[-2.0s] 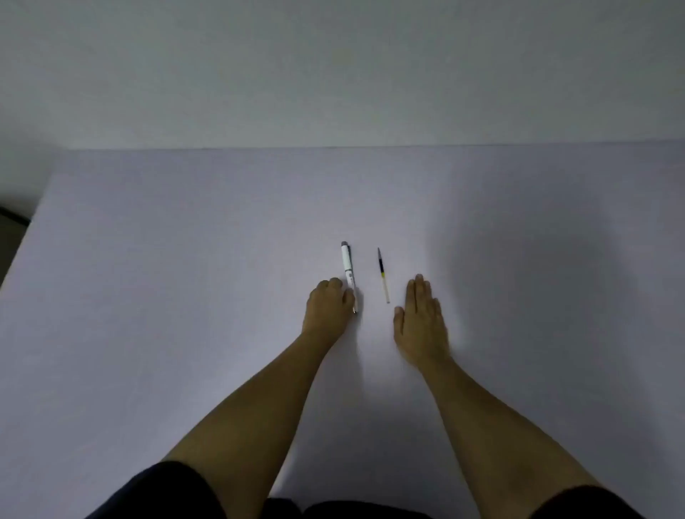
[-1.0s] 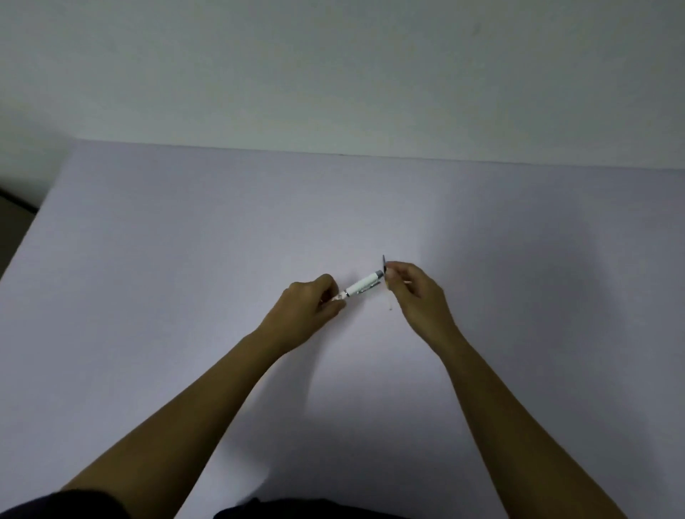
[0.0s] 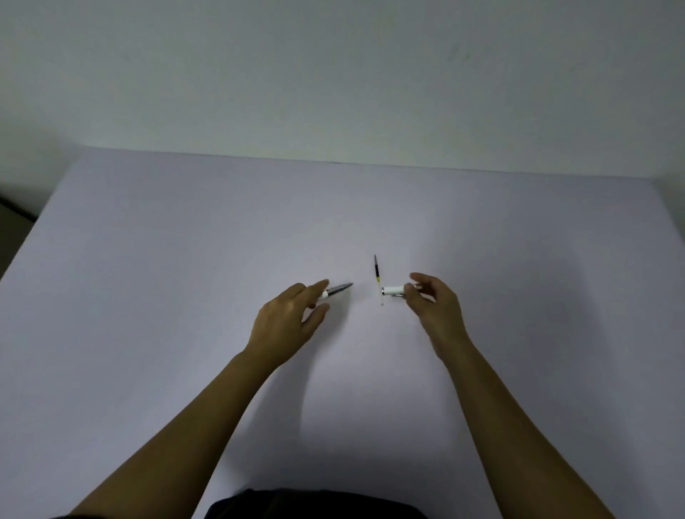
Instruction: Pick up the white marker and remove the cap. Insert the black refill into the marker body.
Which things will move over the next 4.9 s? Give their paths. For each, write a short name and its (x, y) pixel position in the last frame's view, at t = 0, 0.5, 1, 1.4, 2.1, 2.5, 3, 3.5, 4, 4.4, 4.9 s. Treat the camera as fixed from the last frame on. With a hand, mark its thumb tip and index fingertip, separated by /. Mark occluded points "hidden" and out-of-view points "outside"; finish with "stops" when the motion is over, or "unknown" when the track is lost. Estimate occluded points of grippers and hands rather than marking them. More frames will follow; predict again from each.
white pen barrel: (319, 296) (324, 303) (332, 292) (346, 291) (344, 295) (342, 298) (346, 299) (342, 295) (342, 294) (345, 293) (348, 294)
white pen cap: (398, 291) (393, 325) stops
silver pen tip section: (339, 289) (351, 284) (361, 281) (372, 287) (384, 290) (384, 294) (376, 296) (384, 289) (385, 288) (388, 285) (400, 279)
left hand: (328, 302)/(326, 284) (329, 305)/(333, 293) (331, 296)/(337, 281) (343, 298)/(341, 289) (342, 297)/(325, 296) (339, 300)/(326, 297) (341, 302)/(330, 297) (336, 298)/(329, 293) (337, 298)/(330, 291) (341, 298)/(333, 290) (343, 299)/(336, 288)
right hand: (406, 285)/(409, 276) (395, 315)/(398, 310) (414, 285)/(413, 284) (374, 275)/(374, 293) (373, 291)/(370, 281) (375, 291)/(372, 288) (377, 288)/(376, 297) (374, 290)/(377, 282) (372, 293)/(376, 286) (384, 294)/(386, 288) (388, 280)/(389, 274)

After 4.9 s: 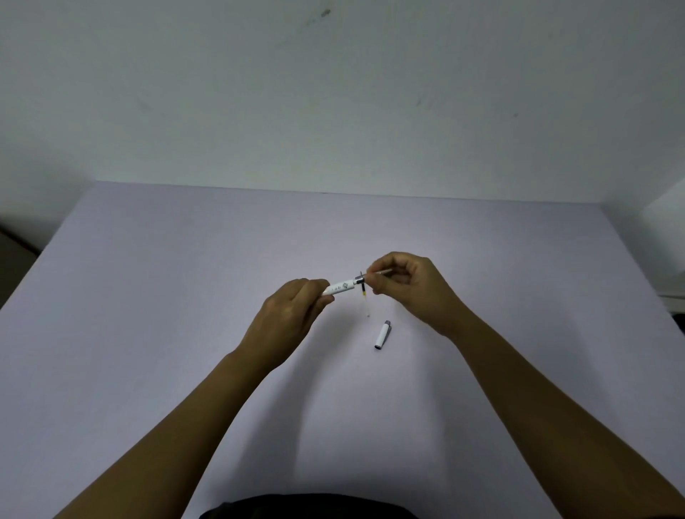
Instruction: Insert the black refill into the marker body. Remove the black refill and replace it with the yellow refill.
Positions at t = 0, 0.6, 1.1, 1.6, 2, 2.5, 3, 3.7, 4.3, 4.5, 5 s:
white pen barrel: (334, 289) (327, 293) (323, 287) (334, 288) (342, 293) (322, 278) (321, 269) (311, 273) (323, 274) (319, 269) (317, 262)
silver pen tip section: (377, 274) (403, 244) (394, 335) stops
white refill with black tip: hidden (350, 270) (344, 259) (353, 260) (362, 267) (385, 284) (382, 290) stops
black and yellow refill: (364, 292) (364, 292) (364, 292) (364, 292) (364, 292) (364, 292) (364, 292) (355, 255) (345, 249) (338, 248) (335, 240)
left hand: (329, 291)/(324, 286) (328, 300)/(322, 298) (325, 294)/(318, 298) (336, 297)/(331, 298) (339, 302)/(330, 310) (322, 285)/(317, 292) (322, 277)/(317, 281) (312, 278)/(308, 285) (322, 280)/(315, 287) (319, 275)/(314, 275) (315, 270)/(306, 282)
right hand: (367, 276)/(368, 270) (404, 254)/(402, 246) (392, 333)/(400, 336) (402, 291)/(400, 291) (376, 256)/(371, 253) (387, 267)/(391, 272) (382, 273)/(387, 277) (357, 252)/(357, 247) (352, 242)/(353, 234) (354, 229)/(345, 234) (378, 252)/(374, 253)

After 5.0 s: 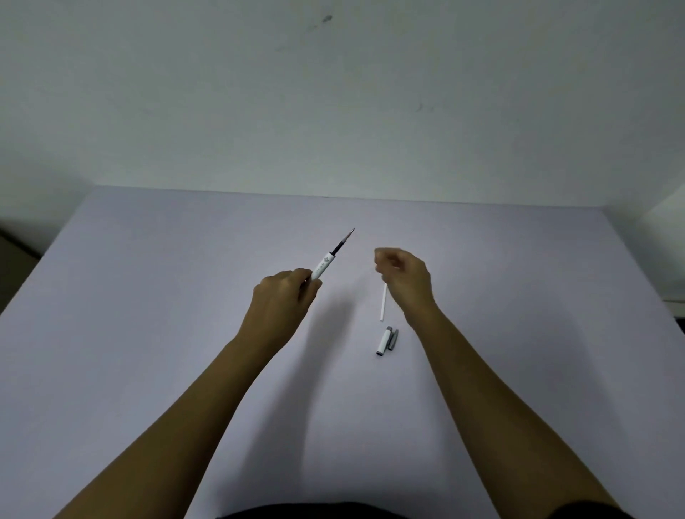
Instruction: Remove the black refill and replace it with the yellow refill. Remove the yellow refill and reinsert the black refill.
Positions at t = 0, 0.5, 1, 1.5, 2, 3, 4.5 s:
white pen barrel: (319, 270) (326, 275) (324, 281) stops
silver pen tip section: (393, 339) (393, 342) (396, 319) (375, 245) (364, 253) (353, 271) (360, 273)
black and yellow refill: (337, 248) (345, 256) (342, 263) (344, 269) (345, 268) hidden hidden
left hand: (317, 278)/(308, 290) (324, 284)/(317, 291) (320, 291)/(314, 297) (320, 295)/(312, 303) (315, 289)/(309, 294) stops
right hand: (380, 259)/(376, 260) (396, 330)/(402, 327) (397, 307)/(399, 304) (384, 238)/(386, 229) (372, 248)/(374, 241) (362, 272)/(364, 268) (354, 281)/(357, 263)

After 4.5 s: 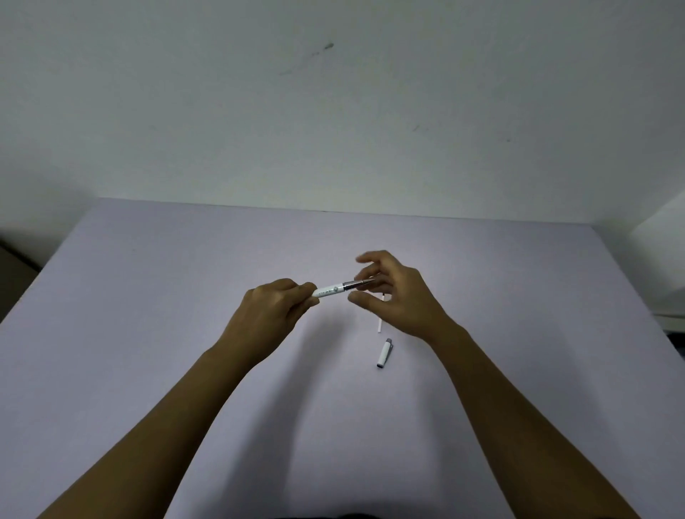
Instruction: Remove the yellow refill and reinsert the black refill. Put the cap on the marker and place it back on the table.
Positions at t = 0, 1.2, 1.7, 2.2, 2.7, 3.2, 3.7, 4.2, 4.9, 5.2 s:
white pen barrel: (323, 292) (330, 294) (329, 292) (329, 292) (326, 293) (316, 290) (321, 295) (313, 289) (311, 285) (323, 292)
white pen cap: (384, 353) (384, 353) (384, 353) (384, 353) (384, 353) (382, 351) (389, 304) (372, 261) (342, 265) (343, 261)
silver pen tip section: (358, 284) (361, 285) (364, 285) (364, 285) (360, 286) (347, 280) (352, 284) (342, 275) hidden hidden
left hand: (316, 296)/(311, 298) (321, 298)/(317, 300) (321, 297)/(315, 299) (321, 298)/(315, 302) (318, 298)/(310, 303) (308, 294)/(302, 301) (313, 299)/(308, 306) (306, 294)/(301, 300) (307, 295)/(300, 302) (315, 310)/(313, 311)
right hand: (352, 291)/(355, 274) (358, 285)/(355, 284) (356, 290)/(357, 283) (357, 284)/(358, 277) (380, 273)/(370, 270) (381, 348)/(392, 341) (390, 297)/(395, 295) (379, 255)/(384, 254) (348, 255)/(356, 259) (349, 248)/(349, 246)

